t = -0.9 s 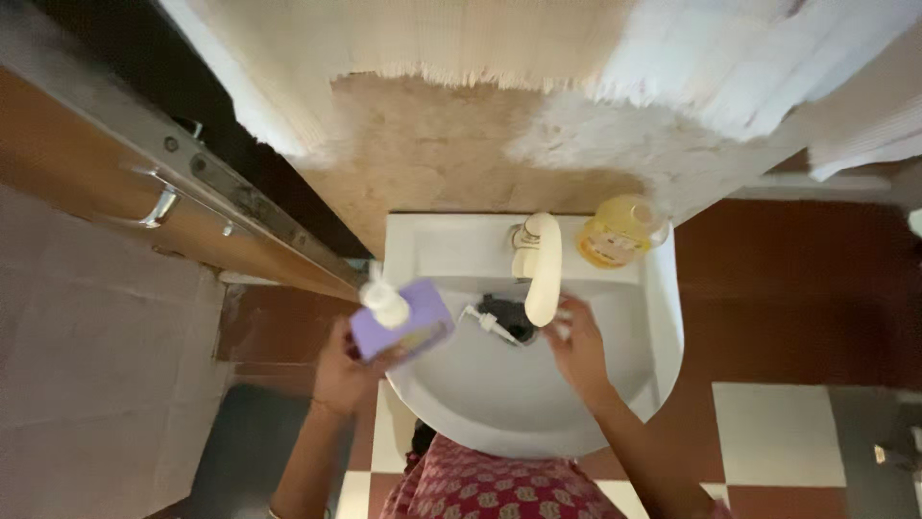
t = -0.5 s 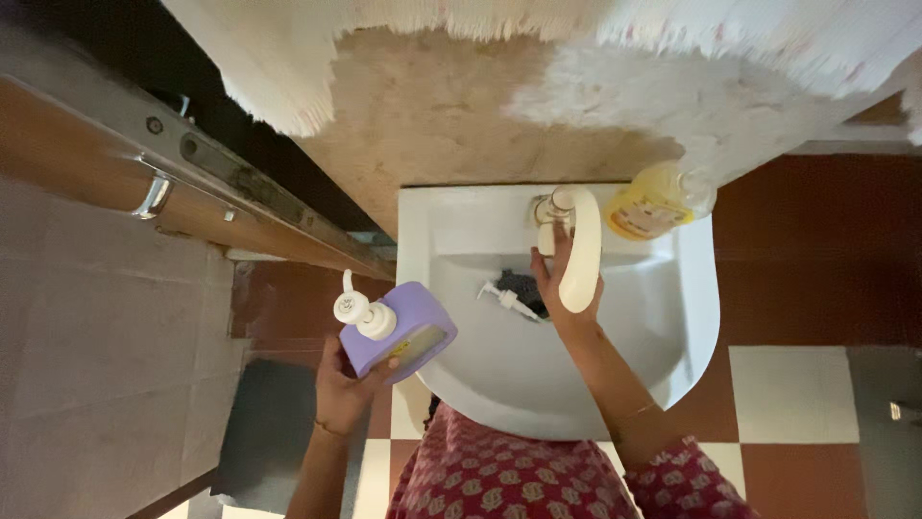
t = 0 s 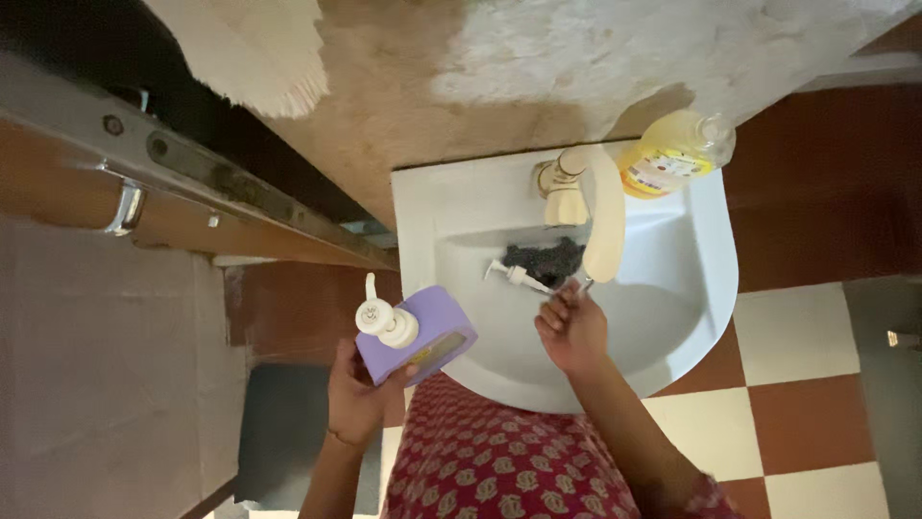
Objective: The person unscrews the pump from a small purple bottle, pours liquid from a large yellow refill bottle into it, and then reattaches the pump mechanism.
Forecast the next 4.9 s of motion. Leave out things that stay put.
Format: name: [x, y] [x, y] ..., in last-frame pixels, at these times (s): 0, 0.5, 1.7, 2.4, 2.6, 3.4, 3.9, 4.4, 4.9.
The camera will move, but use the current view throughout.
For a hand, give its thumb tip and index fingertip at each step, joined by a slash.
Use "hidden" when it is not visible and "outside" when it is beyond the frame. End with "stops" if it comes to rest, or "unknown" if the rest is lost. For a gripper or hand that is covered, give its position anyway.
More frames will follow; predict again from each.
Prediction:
purple pump dispenser bottle: [415, 336] [446, 206] [474, 197] stops
clear bottle of yellow soap: [673, 154] [673, 154] [562, 364] [567, 362] [579, 354] [575, 356] [556, 363] [558, 357] [578, 351]
white pump with dip tube: [516, 275] [516, 275] [516, 275] [765, 339] [761, 364] [599, 361] [553, 361] [593, 367] [607, 314]
cream tap knob: [565, 206] [565, 206] [565, 206] [565, 206] [565, 206] [565, 206] [552, 224] [547, 215] [547, 215]
left hand: [410, 368]/[381, 338] [444, 238]/[415, 198] [554, 378]/[533, 326] [567, 379]/[553, 330] [580, 371]/[562, 323] [585, 371]/[568, 323] [559, 375]/[538, 325] [563, 361]/[552, 318] [584, 355]/[565, 307]
right hand: [556, 293]/[557, 284] [492, 240]/[515, 203] [582, 368]/[552, 333] [745, 348]/[764, 317] [756, 382]/[766, 351] [616, 381]/[600, 337] [558, 250]/[569, 221] [604, 382]/[579, 355] [604, 348]/[603, 305]

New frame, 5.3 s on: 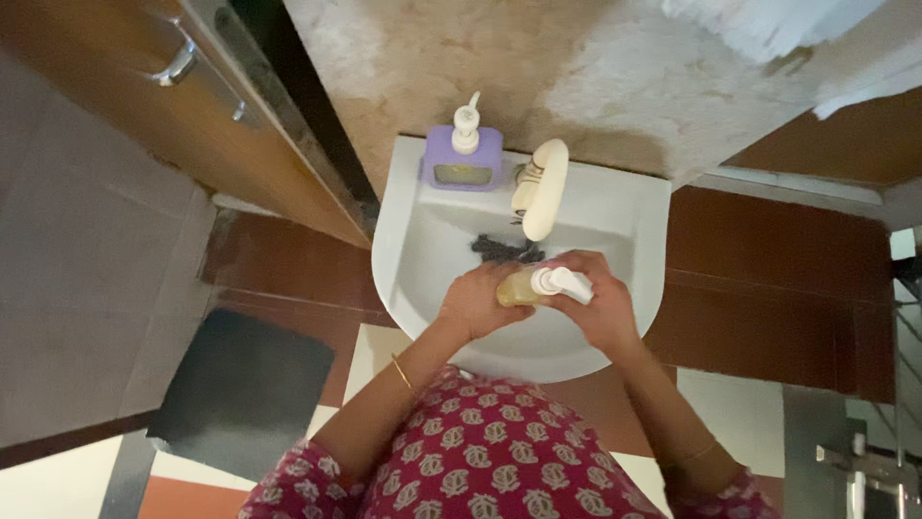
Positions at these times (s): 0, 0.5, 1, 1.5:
clear bottle of yellow soap: [523, 287] [529, 284] [536, 287] [485, 275]
white pump with dip tube: [559, 283] [563, 275] [576, 286] [498, 266]
left hand: [529, 311]/[520, 267] [536, 307]/[523, 264] [541, 308]/[536, 265] [494, 295]/[477, 257]
right hand: [542, 299]/[551, 262] [528, 282]/[560, 261] [539, 289]/[560, 262] [521, 287]/[540, 237]

